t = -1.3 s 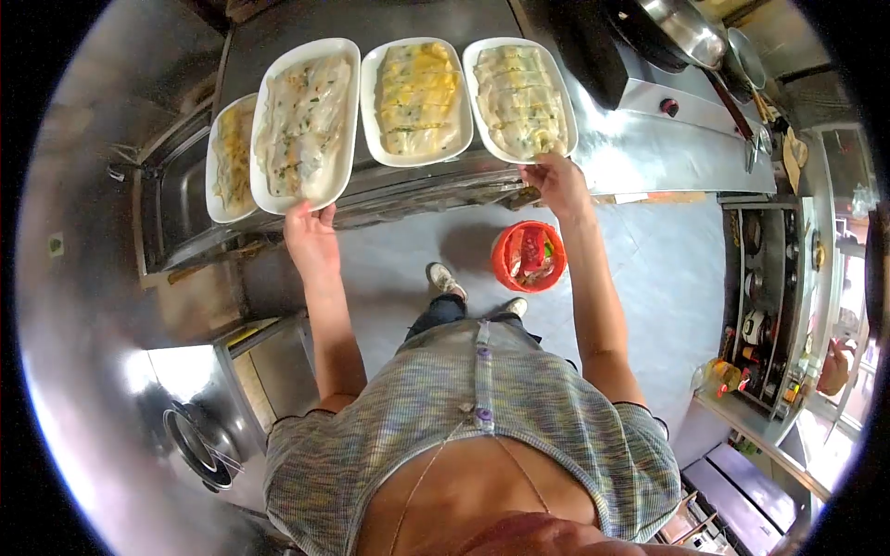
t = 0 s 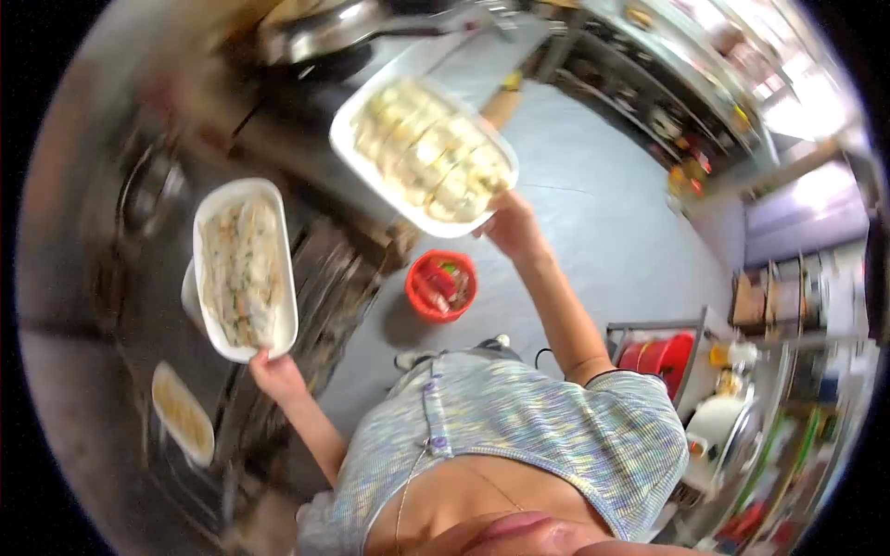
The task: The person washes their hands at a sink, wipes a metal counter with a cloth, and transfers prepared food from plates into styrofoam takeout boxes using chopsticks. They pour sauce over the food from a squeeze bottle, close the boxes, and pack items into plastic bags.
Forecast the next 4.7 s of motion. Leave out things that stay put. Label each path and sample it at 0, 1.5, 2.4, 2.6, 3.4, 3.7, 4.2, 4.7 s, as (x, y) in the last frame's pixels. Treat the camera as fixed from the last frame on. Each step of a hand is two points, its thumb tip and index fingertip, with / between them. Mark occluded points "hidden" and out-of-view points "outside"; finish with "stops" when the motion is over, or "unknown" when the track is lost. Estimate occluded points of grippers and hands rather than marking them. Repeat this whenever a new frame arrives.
white plate of herb-flecked rice rolls: (243, 268) (415, 500) outside outside stops
white plate of yellowish rice rolls: (424, 150) outside outside outside outside outside outside outside
left hand: (258, 351)/(249, 329) (370, 451)/(388, 459) outside outside (409, 536)/(405, 529) outside outside outside
right hand: (494, 200)/(473, 186) outside outside outside outside outside outside unknown

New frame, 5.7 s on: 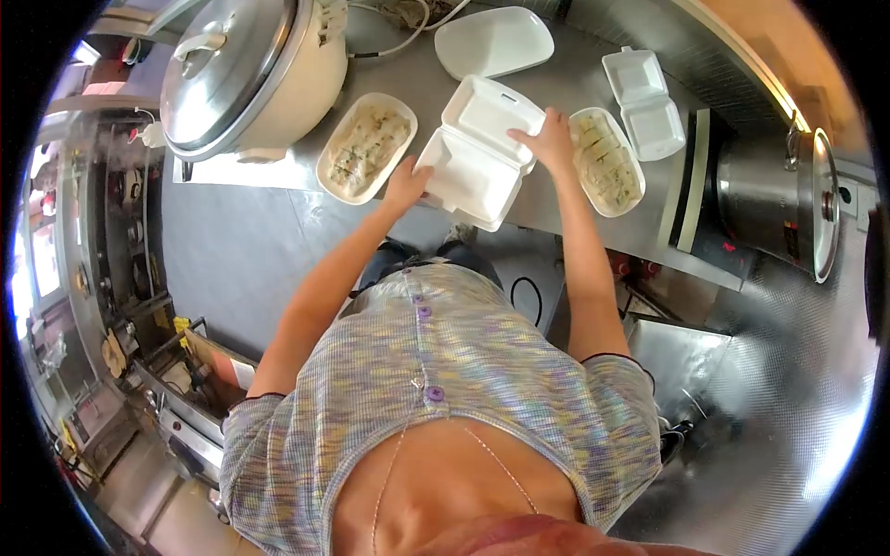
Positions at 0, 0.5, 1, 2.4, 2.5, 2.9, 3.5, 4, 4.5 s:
white styrofoam takeout box: (480, 150) (490, 140) (461, 132) (462, 165) stops
white styrofoam takeout box: hidden (527, 182) (625, 82) (537, 53) stops
left hand: (431, 168)/(426, 167) (439, 166)/(436, 174) (417, 172)/(411, 157) (307, 235)/(316, 237) (277, 256)/(286, 257) (202, 276)/(209, 273) (198, 311)/(202, 312) (131, 268)/(136, 269) (101, 244)/(104, 245)
right hand: (513, 135)/(546, 114) (540, 175)/(540, 170) (659, 115)/(656, 113) (384, 50)/(396, 35) (242, 100)/(246, 82) (120, 220)/(116, 216) (95, 222)/(94, 221) (87, 220)/(88, 217) (79, 190)/(81, 187)

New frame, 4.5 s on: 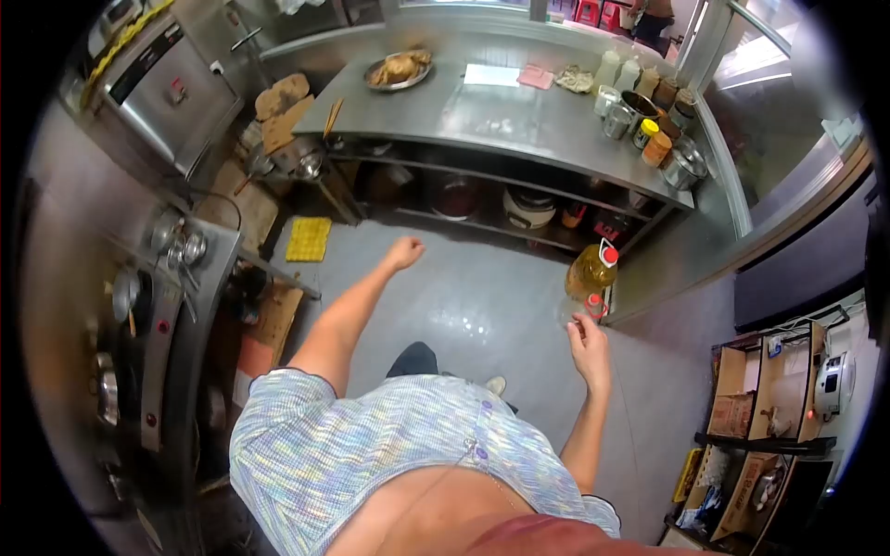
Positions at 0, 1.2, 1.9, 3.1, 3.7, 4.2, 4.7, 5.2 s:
pair of wooden chopsticks: (332, 118) (336, 105) (344, 93) outside outside outside outside hidden
left hand: (423, 248)/(421, 249) (337, 111)/(332, 111) (344, 96)/(339, 100) outside outside outside outside outside
right hand: (572, 326)/(577, 318) (459, 158)/(462, 162) (465, 170)/(467, 175) outside outside outside unknown

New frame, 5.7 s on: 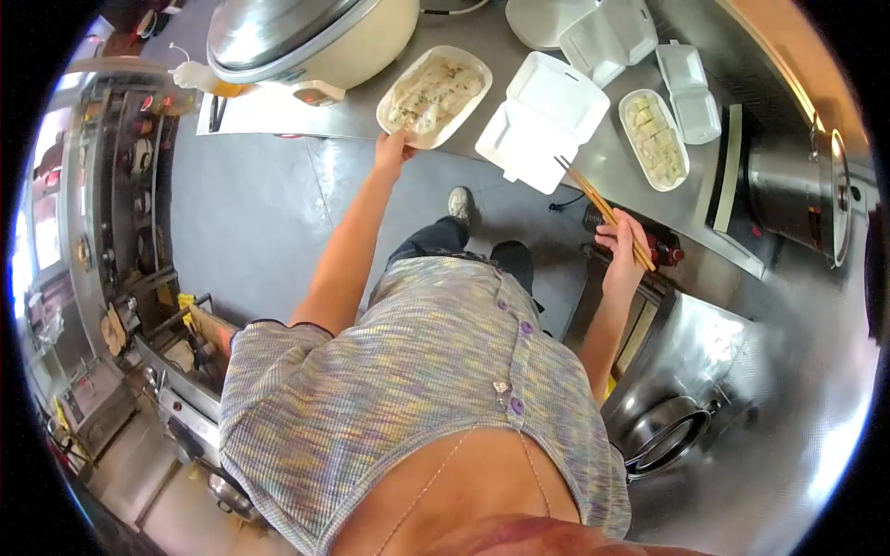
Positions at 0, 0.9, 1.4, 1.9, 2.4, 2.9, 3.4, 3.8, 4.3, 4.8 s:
white plate of herb-flecked rice rolls: (434, 96) (510, 175) (506, 177) (509, 179) (505, 186) (500, 192) (485, 193) (466, 198) (432, 104) (443, 77)
pair of wooden chopsticks: (606, 213) (577, 243) (574, 222) (582, 201) (600, 164) (592, 157) (589, 156) (604, 159) (655, 187) (659, 229)
left hand: (405, 134)/(402, 133) (486, 209)/(483, 194) (486, 207)/(476, 191) (498, 200)/(486, 185) (493, 201)/(477, 192) (489, 206)/(475, 201) (465, 212)/(458, 206) (435, 225)/(432, 213) (409, 144)/(414, 137) (414, 113)/(406, 111)
right hand: (625, 222)/(617, 212) (589, 251)/(580, 241) (584, 232)/(574, 223) (588, 207)/(578, 198) (619, 162)/(607, 158) (611, 152)/(597, 152) (607, 151)/(593, 150) (623, 155)/(608, 154) (689, 187)/(670, 185) (672, 197)/(667, 199)

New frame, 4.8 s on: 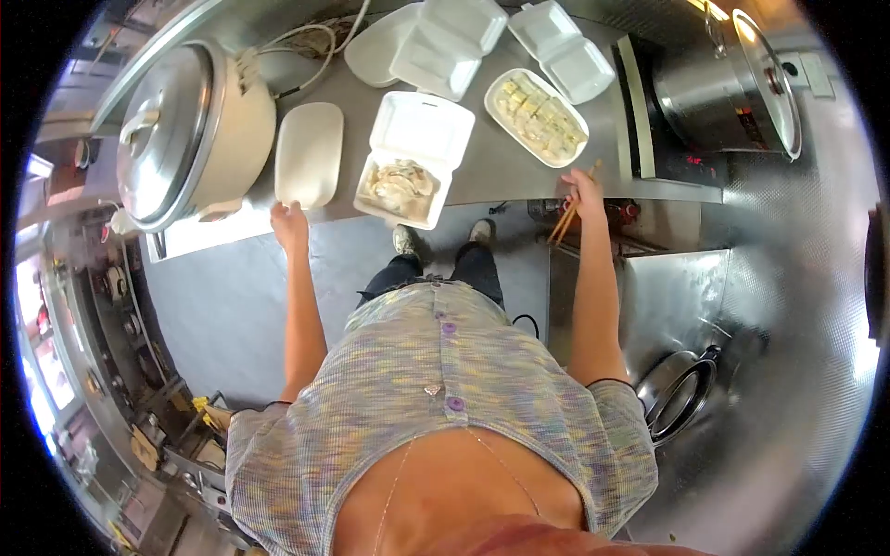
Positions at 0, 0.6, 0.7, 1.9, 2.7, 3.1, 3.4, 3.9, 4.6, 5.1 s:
white plate of yellowish rice rolls: (535, 118) (588, 155) (604, 161) (534, 196) (547, 191) (550, 188) (550, 193) (538, 199) (518, 203) (462, 175)
white styrofoam takeout box: (448, 43) (470, 21) (487, 44) (543, 130) stops
pair of wooden chopsticks: (573, 206) (618, 221) (629, 229) (609, 216) (607, 193) (605, 180) (606, 173) (587, 167) stops
left hand: (292, 202)/(288, 201) (430, 49)/(421, 46) (442, 69)/(434, 65) (511, 225)/(516, 212) (540, 206)/(542, 204) (543, 203)/(543, 201) (540, 204)/(540, 204) (531, 210)/(531, 207) (502, 216)/(498, 211) (432, 209)/(428, 192)
right hand: (573, 168)/(571, 172) (622, 191)/(621, 191) (636, 201)/(634, 201) (626, 206)/(616, 207) (624, 191)/(613, 189) (621, 178)/(611, 177) (621, 169)/(612, 169) (600, 165)/(592, 162) (603, 171)/(595, 169) (608, 161)/(599, 159)

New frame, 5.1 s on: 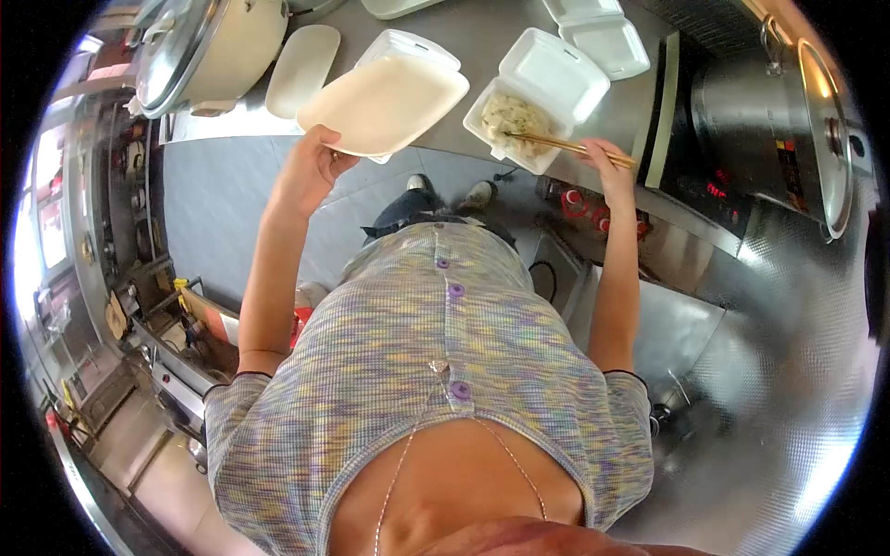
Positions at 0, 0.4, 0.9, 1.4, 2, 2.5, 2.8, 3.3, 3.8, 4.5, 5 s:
white plate of herb-flecked rice rolls: (302, 69) (302, 69) (302, 69) (309, 63) outside outside stops
white plate of yellowish rice rolls: (382, 106) (316, 97) (299, 74) (316, 60) outside outside stops
white styrofoam takeout box: (409, 49) (409, 49) (409, 49) (409, 49) (409, 49) (409, 49) (358, 79) (285, 91) (263, 88) (180, 208) (110, 286)
white styrofoam takeout box: (535, 100) (535, 100) (535, 100) (535, 100) (535, 100) (535, 100) (535, 98) (460, 79) (424, 65) stops
pair of wooden chopsticks: (570, 147) (604, 140) (582, 132) (559, 184) (605, 206) (573, 200) (547, 186) (501, 158) (529, 145) hidden hidden
left hand: (332, 132)/(346, 117) (276, 135)/(288, 125) (280, 112)/(283, 113) (290, 98)/(293, 100) (348, 10)/(352, 14) (355, 12)/(354, 10) (355, 89)/(357, 95) (297, 116)/(304, 115) (287, 101)/(303, 105) (233, 204)/(250, 186) (161, 261)/(167, 240)
right hand: (595, 143)/(587, 140) (640, 146)/(625, 142) (627, 154)/(608, 146) (591, 223)/(579, 206) (638, 239)/(621, 225) (590, 172)/(584, 170) (567, 136)/(567, 140) (504, 106)/(510, 109) (526, 91)/(542, 91) (479, 65)/(491, 59) (183, 172)/(183, 152)

